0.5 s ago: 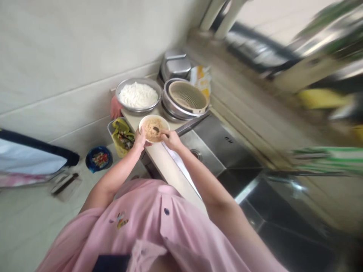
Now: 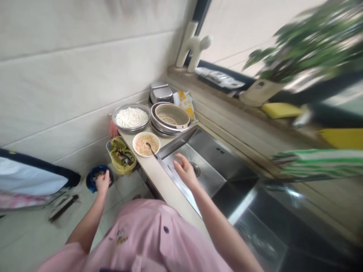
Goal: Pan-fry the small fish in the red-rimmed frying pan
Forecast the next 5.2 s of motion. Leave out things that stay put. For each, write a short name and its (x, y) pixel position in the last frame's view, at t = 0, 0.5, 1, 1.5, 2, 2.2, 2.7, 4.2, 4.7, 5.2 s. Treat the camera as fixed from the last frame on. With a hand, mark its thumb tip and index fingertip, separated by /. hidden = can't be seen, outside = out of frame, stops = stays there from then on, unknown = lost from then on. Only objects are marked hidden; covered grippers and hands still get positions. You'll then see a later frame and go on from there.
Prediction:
white and yellow starch pouch: (184, 104) (184, 104) (184, 104) (184, 104) (184, 104) (190, 104) (196, 106) (224, 176) outside hidden
right hand: (172, 161)/(173, 155) (138, 213)/(138, 210) (166, 198)/(166, 198) (199, 171)/(194, 172) (211, 132)/(209, 132) (210, 132)/(208, 132) (204, 132)/(204, 132) (238, 201)/(228, 189) unknown

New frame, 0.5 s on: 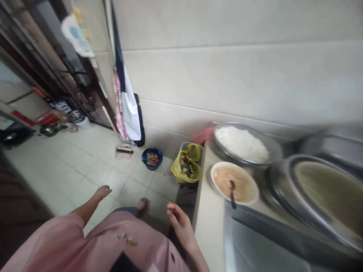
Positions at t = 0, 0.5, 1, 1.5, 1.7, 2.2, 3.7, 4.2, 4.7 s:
right hand: (167, 209)/(165, 207) (205, 242)/(201, 239) outside outside outside outside outside outside outside

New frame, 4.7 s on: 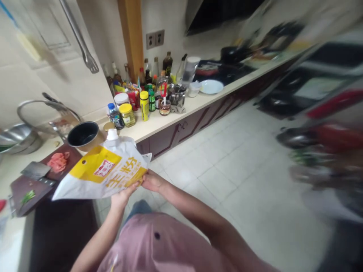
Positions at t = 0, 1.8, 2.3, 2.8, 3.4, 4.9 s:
white and yellow starch pouch: (105, 169) hidden hidden (173, 87) (170, 105) (167, 113)
small white screw cap: hidden hidden (196, 87) (208, 64) (183, 61) (170, 80)
right hand: (143, 179)/(131, 174) (202, 66)/(196, 69) (195, 89)/(196, 88) (206, 64)/(205, 62) (184, 61)/(183, 64) (171, 78)/(171, 82)

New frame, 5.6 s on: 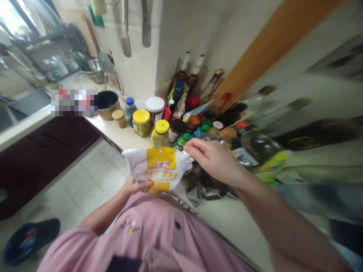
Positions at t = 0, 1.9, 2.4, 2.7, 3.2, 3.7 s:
white and yellow starch pouch: (159, 169) hidden hidden hidden (174, 53) hidden
left hand: (153, 183)/(153, 169) (162, 81)/(165, 62) (168, 91)/(167, 92) (173, 98)/(171, 97) (173, 100)/(174, 93) (171, 96)/(172, 87)

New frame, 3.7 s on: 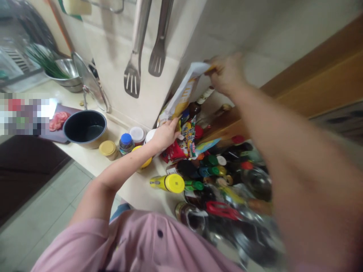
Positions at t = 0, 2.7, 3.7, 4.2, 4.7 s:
left hand: (177, 132)/(177, 120) (156, 223)/(168, 224) outside outside outside

